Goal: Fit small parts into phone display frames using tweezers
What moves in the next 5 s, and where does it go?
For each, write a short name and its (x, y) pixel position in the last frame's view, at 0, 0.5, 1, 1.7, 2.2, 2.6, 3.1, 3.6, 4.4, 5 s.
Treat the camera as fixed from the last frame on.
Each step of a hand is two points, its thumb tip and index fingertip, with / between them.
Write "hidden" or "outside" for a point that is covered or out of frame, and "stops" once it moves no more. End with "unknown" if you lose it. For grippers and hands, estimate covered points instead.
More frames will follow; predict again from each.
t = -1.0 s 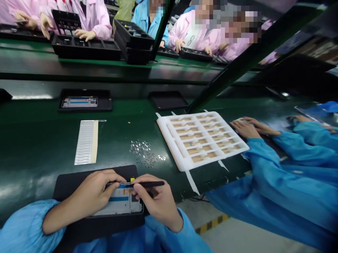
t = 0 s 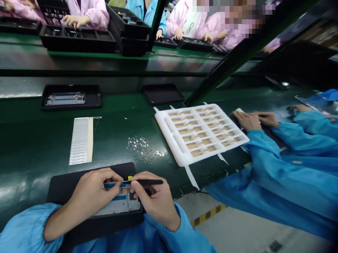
black tweezers: (144, 183) (145, 186) (143, 191) (158, 179) (159, 177) (158, 178) (159, 177) (154, 195) (139, 192) (132, 192)
left hand: (119, 182)/(123, 184) (121, 181)/(123, 184) (109, 185)/(118, 177) (86, 126)/(86, 125) (95, 116)/(92, 117) (91, 116)/(90, 114) (87, 109)/(86, 106) (123, 182)/(121, 188) (106, 192)/(112, 190) (107, 196)/(119, 186)
right hand: (133, 181)/(129, 183) (133, 185)/(128, 183) (132, 188)/(126, 185) (150, 174)/(144, 174) (151, 174)/(145, 173) (151, 174)/(145, 173) (151, 173)/(145, 172) (143, 187)/(137, 185) (143, 184)/(134, 181) (136, 186)/(129, 181)

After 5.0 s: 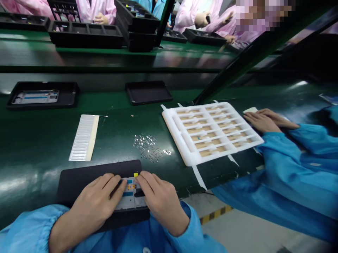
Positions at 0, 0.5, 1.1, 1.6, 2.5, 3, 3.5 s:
phone display frame with blue strips: (125, 195) (125, 194) (128, 192) (139, 142) (150, 85) (141, 89) (141, 89)
black tweezers: (138, 188) (145, 190) (164, 197) (165, 204) (160, 192) (179, 184) (191, 158)
left hand: (114, 191)/(126, 182) (115, 190)/(126, 182) (121, 209)/(122, 186) unknown
right hand: (142, 183)/(135, 177) (141, 194)/(135, 179) (159, 181)/(155, 183) (160, 183)/(157, 189) (160, 178)/(160, 187) (176, 174)/(170, 177) (194, 151)/(178, 152)

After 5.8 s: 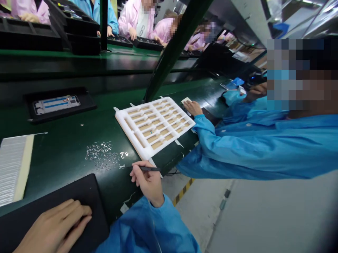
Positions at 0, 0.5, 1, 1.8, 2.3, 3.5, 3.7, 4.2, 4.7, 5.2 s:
black tweezers: (145, 169) (137, 171) (137, 170) (137, 172) (132, 167) (131, 171) (132, 168) (138, 167) (136, 168) (136, 168)
left hand: (85, 219)/(88, 213) (116, 194)/(114, 202) (114, 185)/(112, 191) (111, 182)/(112, 178) (112, 180)/(113, 171) stops
right hand: (134, 166)/(131, 165) (128, 170)/(126, 168) (127, 169)/(125, 168) (127, 170)/(124, 169) (120, 167)/(119, 169) (122, 171)/(119, 170) (121, 169)/(119, 170) (126, 164)/(125, 165) stops

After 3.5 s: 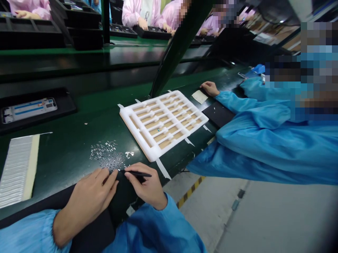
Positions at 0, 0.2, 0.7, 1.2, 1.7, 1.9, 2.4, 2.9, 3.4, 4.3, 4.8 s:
black tweezers: (137, 173) (138, 169) (144, 168) (143, 169) (142, 169) (141, 169) (140, 167) (143, 172) (143, 171) (147, 171) (140, 172)
right hand: (127, 172)/(124, 171) (126, 169)/(124, 170) (131, 165)/(130, 165) (131, 166)/(129, 166) (131, 166)/(129, 168) (128, 168)/(127, 170) (128, 167)/(127, 169) (132, 168)/(129, 169) (132, 169)/(129, 168) (134, 170)/(132, 168) (131, 171)/(127, 170)

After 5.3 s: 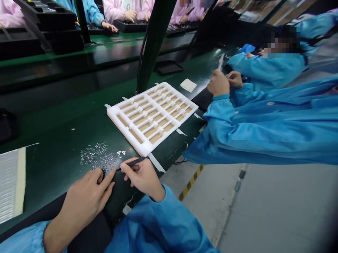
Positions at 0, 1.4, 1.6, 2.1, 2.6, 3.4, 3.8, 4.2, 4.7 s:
black tweezers: (132, 164) (133, 171) (133, 171) (131, 171) (129, 170) (131, 170) (138, 169) (138, 169) (134, 166)
right hand: (118, 165)/(120, 169) (123, 170)/(120, 169) (123, 170)/(120, 169) (121, 171)/(118, 169) (120, 170)/(117, 169) (121, 171)/(118, 170) (127, 169)/(125, 167) (126, 169)/(125, 167) (121, 168)/(122, 167)

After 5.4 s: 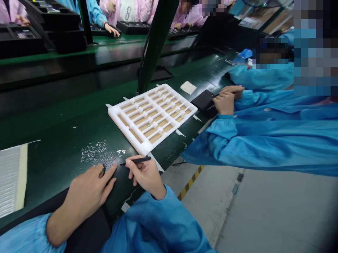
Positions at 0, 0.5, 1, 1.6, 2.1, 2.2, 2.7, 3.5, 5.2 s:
left hand: (111, 176)/(115, 166) (111, 177)/(115, 166) (111, 177)/(113, 163) (111, 176)/(114, 165) (111, 177)/(115, 165) (111, 177)/(114, 165) (110, 177)/(114, 165) (111, 175)/(114, 163) (155, 141)/(154, 130)
right hand: (124, 161)/(125, 164) (127, 164)/(125, 163) (126, 164)/(125, 164) (121, 160)/(122, 163) (125, 158)/(124, 155) (125, 158)/(124, 157) (122, 160)/(122, 158) (121, 160)/(122, 161) (132, 158)/(130, 155)

